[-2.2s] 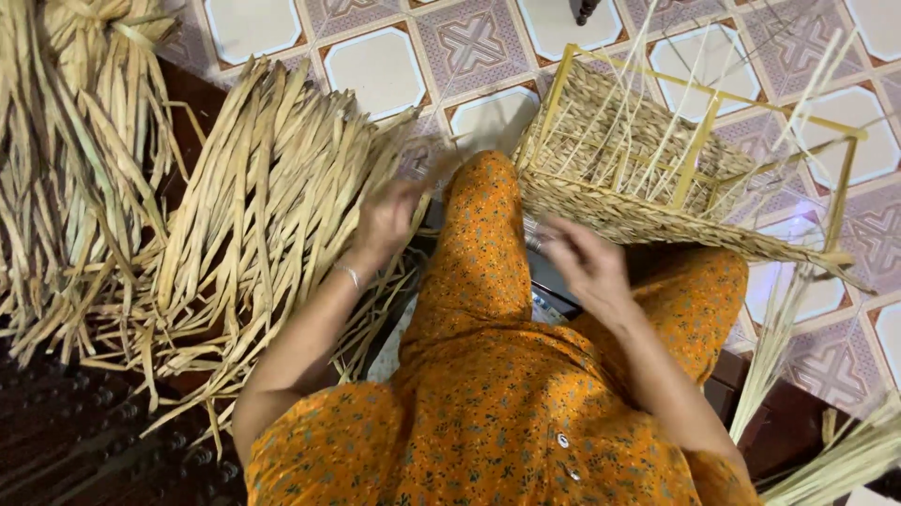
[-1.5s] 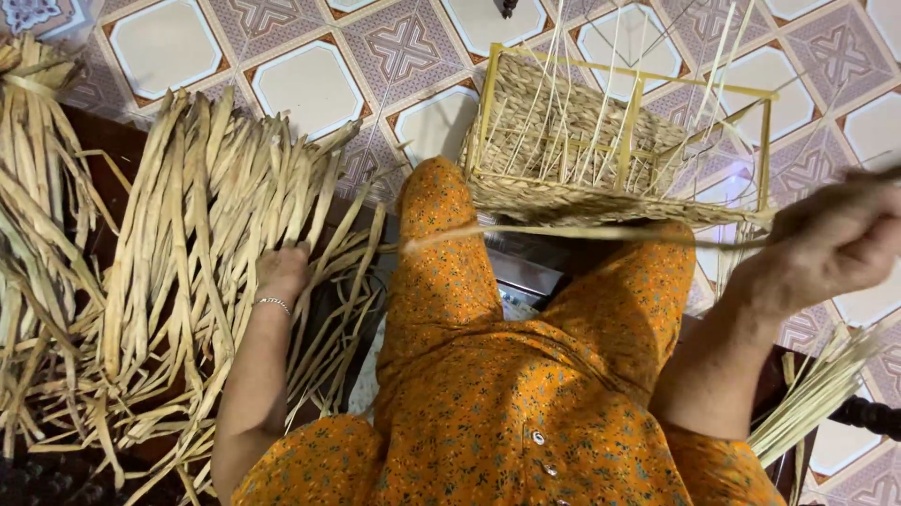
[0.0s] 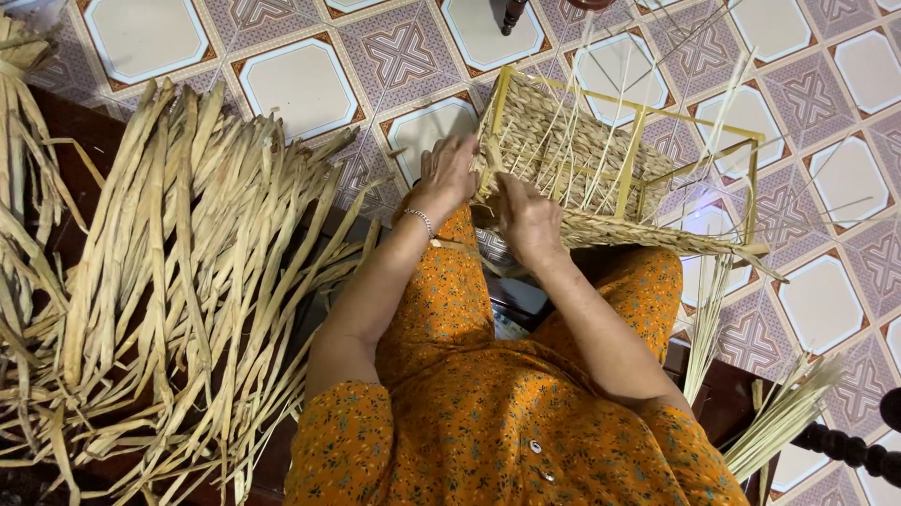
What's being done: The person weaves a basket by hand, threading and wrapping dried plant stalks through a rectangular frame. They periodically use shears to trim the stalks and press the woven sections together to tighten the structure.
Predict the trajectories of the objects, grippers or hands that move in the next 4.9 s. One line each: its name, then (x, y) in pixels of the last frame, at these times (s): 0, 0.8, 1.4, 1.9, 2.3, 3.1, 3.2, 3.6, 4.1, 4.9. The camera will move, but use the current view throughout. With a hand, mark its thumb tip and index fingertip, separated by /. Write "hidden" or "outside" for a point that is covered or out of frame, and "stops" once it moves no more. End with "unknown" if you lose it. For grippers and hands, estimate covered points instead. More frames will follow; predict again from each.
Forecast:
rectangular woven basket with yellow frame: (612, 169) (611, 173) (621, 170) (624, 177) (631, 184) stops
dried plant stalk: (490, 211) (533, 291) (518, 207) (521, 264) (527, 278) (534, 281) (532, 283) (547, 259) (592, 230) (654, 254)
left hand: (462, 175)/(471, 158) (486, 163)/(487, 175) (389, 140)/(397, 147) (490, 206)/(488, 184) (490, 192)/(487, 196) (514, 197)/(508, 199) (510, 200)/(504, 198) (525, 186)/(516, 147) (517, 231)/(533, 204) (521, 211)/(522, 211)
right hand: (502, 184)/(500, 172) (492, 191)/(492, 186) (513, 210)/(511, 197) (514, 210)/(521, 199) (521, 206)/(522, 208) (549, 199)/(551, 196) (547, 201)/(550, 201) (556, 225)/(574, 216) (606, 224)/(614, 214) (556, 208)/(578, 214)

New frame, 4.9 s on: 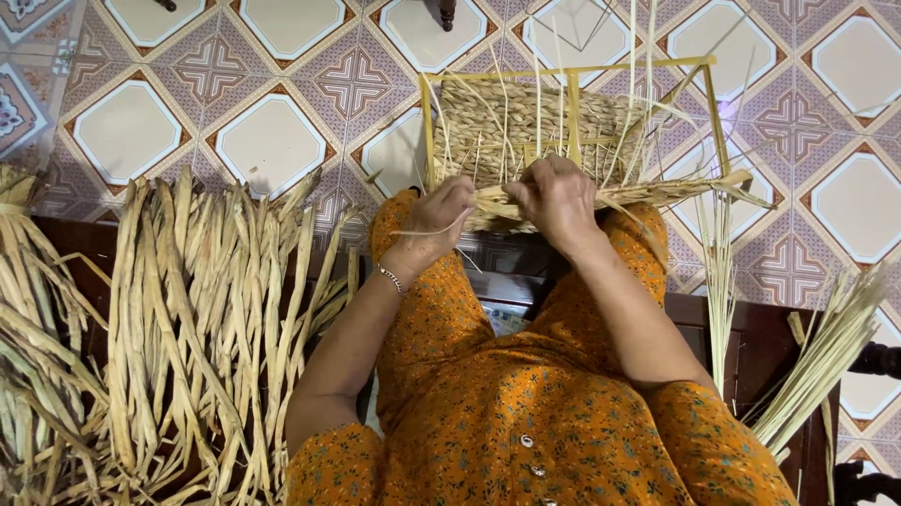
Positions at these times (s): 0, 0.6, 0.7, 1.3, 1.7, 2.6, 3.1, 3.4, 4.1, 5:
dried plant stalk: (612, 205) (607, 224) (605, 227) (603, 256) (603, 254) (626, 277) (615, 277) (502, 209) (501, 204) (580, 263)
dried plant stalk: hidden hidden hidden hidden hidden hidden hidden (322, 256) (320, 209) (674, 260)
left hand: (473, 201)/(472, 201) (475, 180)/(483, 185) (474, 197)/(490, 192) (481, 188)/(476, 185) (483, 189)/(474, 179) (489, 197)/(485, 200) (498, 179)/(490, 183) (468, 171)/(466, 153) (322, 221)/(323, 221) (482, 201)/(481, 181)
right hand: (503, 188)/(528, 188) (515, 225)/(518, 204) (520, 209)/(523, 199) (506, 201)/(508, 174) (505, 199)/(509, 169) (508, 192)/(528, 181) (506, 199)/(514, 195) (512, 211)/(496, 201) (512, 207)/(505, 194) (841, 166)/(824, 156)

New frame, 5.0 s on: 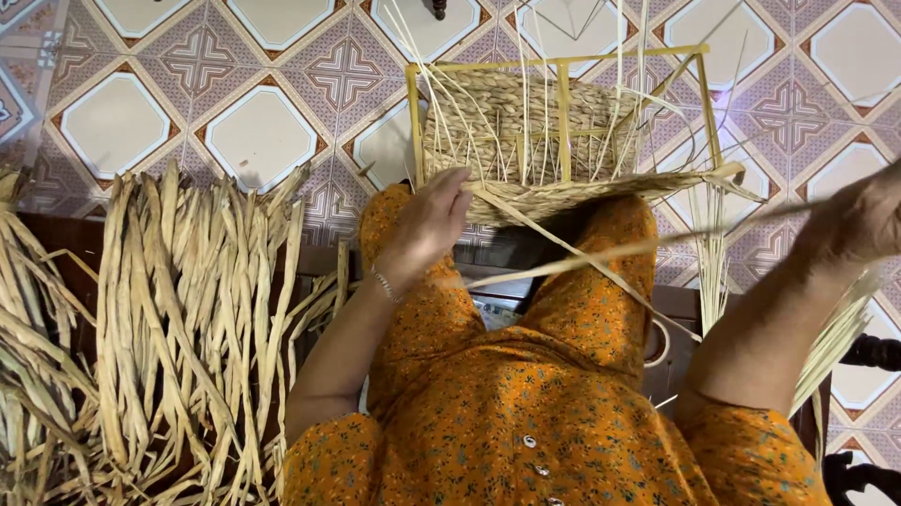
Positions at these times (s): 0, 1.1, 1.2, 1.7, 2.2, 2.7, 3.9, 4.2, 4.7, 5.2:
rectangular woven basket with yellow frame: (552, 135) (557, 131) (557, 131) (555, 132) (557, 134) (555, 134) (554, 132) (553, 141) (538, 137) (533, 130)
dried plant stalk: (570, 249) (596, 224) (607, 241) (620, 237) (532, 206) (580, 252) (524, 195) (515, 192) (513, 184) (617, 273)
dried plant stalk: (662, 242) (624, 241) (659, 267) (673, 261) (668, 217) (643, 208) (649, 227) (633, 239) (640, 235) (612, 227)
left hand: (471, 189)/(469, 170) (485, 180)/(480, 176) (486, 170)/(479, 168) (483, 175)/(488, 183) (504, 195)/(490, 204) (515, 187)/(511, 185) (506, 168)/(505, 157) (482, 200)/(490, 186) (355, 268)/(334, 275) (375, 244)/(386, 237)
right hand: (828, 141)/(811, 133) (504, 178)/(514, 180) (508, 190)/(522, 188) (538, 217)/(525, 190) (524, 181)/(536, 166) (567, 183)/(582, 184) (533, 216)/(539, 178) (526, 203)/(520, 182) (524, 195)/(520, 175) (503, 209)/(499, 196)

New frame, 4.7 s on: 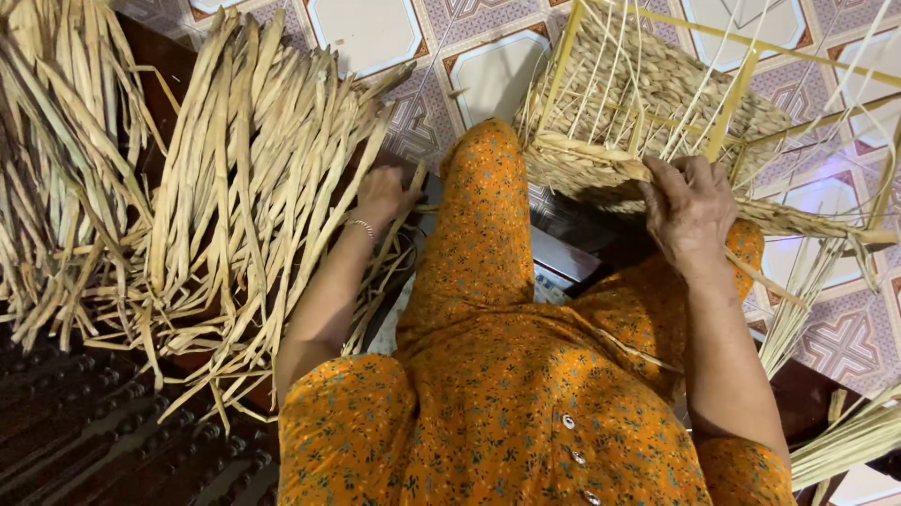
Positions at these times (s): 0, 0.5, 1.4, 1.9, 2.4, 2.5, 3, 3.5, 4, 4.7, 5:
rectangular woven basket with yellow frame: (690, 126) (701, 117) (740, 156) (721, 174) (729, 182) (726, 182) (727, 181) (729, 179) (710, 154) (715, 139) (721, 136)
dried plant stalk: (626, 169) (745, 324) stops
dried plant stalk: (743, 267) (712, 244) stops
dried plant stalk: (394, 225) (426, 208) (566, 242) (565, 242) (562, 251) (559, 248) (556, 243) (568, 239) (558, 243) (583, 267) (592, 272)
black metal shears: hidden hidden hidden hidden (726, 473) (726, 473) (740, 473) outside outside (797, 274) (821, 273)
left hand: (420, 200)/(398, 199) (471, 183)/(482, 179) (662, 189)/(652, 180) (648, 164)/(644, 162) (649, 177)/(642, 163) (648, 174)/(636, 164) (644, 172)/(632, 161) (642, 165)/(637, 167) (635, 162)/(631, 164) (657, 172)/(660, 181) (665, 175)/(666, 186)
right hand: (642, 184)/(650, 161) (625, 191)/(628, 176) (821, 297)/(812, 285) (730, 458)/(723, 458) (725, 498)/(739, 501) (716, 481)/(714, 481) (709, 475)/(723, 483) (748, 495)/(756, 501) (774, 494)/(750, 470) (640, 278)/(720, 239) (647, 274)/(703, 240)

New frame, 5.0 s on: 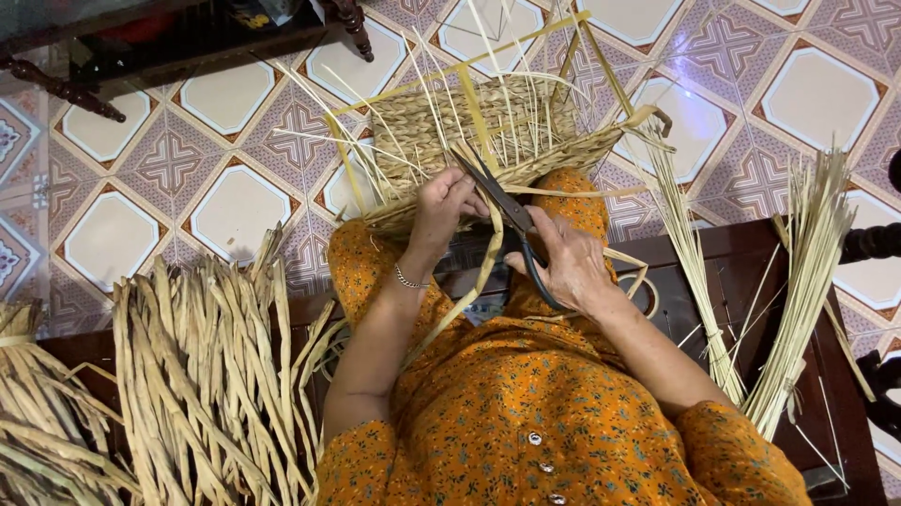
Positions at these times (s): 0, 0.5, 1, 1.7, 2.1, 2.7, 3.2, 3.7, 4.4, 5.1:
dried plant stalk: (619, 256) (619, 256) (619, 256) (619, 256) (619, 256) (619, 256) (619, 256) (468, 207) (472, 207) (563, 153)
dried plant stalk: (563, 193) (563, 193) (563, 193) (563, 193) (563, 193) (563, 193) (563, 193) (570, 187) (587, 183) (585, 179)
dried plant stalk: (479, 281) (485, 281) (478, 275) (431, 260) (463, 277) (594, 245) (584, 145) (583, 207) (586, 199) (640, 121)
black metal shears: (514, 218) (511, 223) (531, 235) (689, 298) (642, 306) stops
left hand: (470, 178)/(480, 184) (465, 171)/(474, 181) (475, 178)/(481, 189) (462, 180)/(461, 164) (471, 180)/(468, 179) (436, 207)/(438, 206) (432, 187)/(420, 183) (436, 207)/(434, 208) (431, 174)/(413, 139) (454, 201)/(462, 182)
right hand: (507, 259)/(528, 206) (511, 259)/(525, 214) (519, 257)/(528, 223) (685, 313)/(715, 297) (681, 249)/(692, 242) (731, 106)/(721, 137) (653, 133)/(655, 122) (450, 195)/(463, 187) (461, 209)/(473, 188) (466, 185)/(469, 177)

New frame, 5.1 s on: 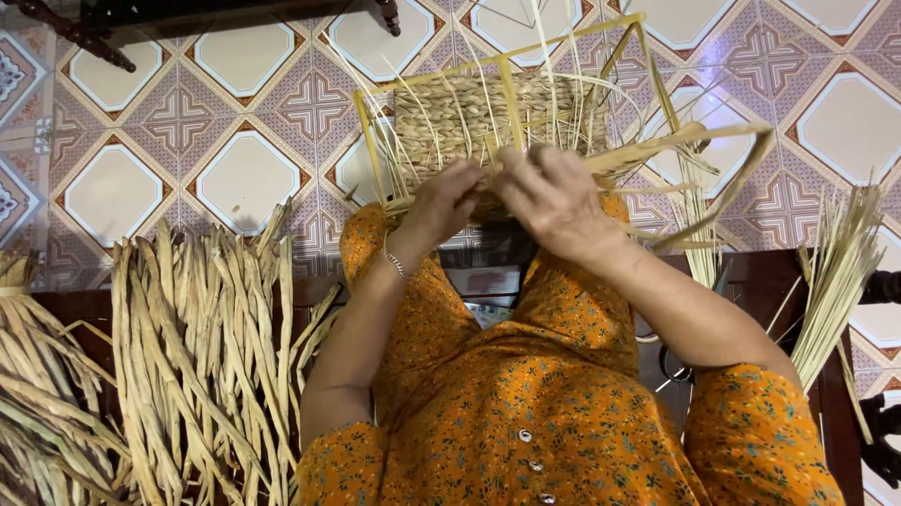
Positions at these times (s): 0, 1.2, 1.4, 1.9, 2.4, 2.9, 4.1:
dried plant stalk: (605, 162) (530, 216) (548, 214) (535, 217) (537, 228) (540, 221) (546, 207)
dried plant stalk: (619, 190) (631, 182) (642, 197) (636, 200) (540, 187) (460, 113) (457, 86)
dried plant stalk: (690, 138) (580, 220) (598, 234) (611, 238) (616, 239) (627, 251) (687, 189)
left hand: (482, 197)/(493, 180) (477, 170)/(472, 174) (460, 145)/(462, 144) (478, 165)/(470, 175) (503, 189)/(487, 171) (478, 163)/(466, 126) (518, 208)/(500, 201)
right hand: (500, 184)/(504, 176) (512, 198)/(531, 195) (536, 198)/(558, 206) (533, 196)/(552, 190) (559, 189)/(557, 186) (594, 94)/(523, 83) (554, 172)/(577, 173)

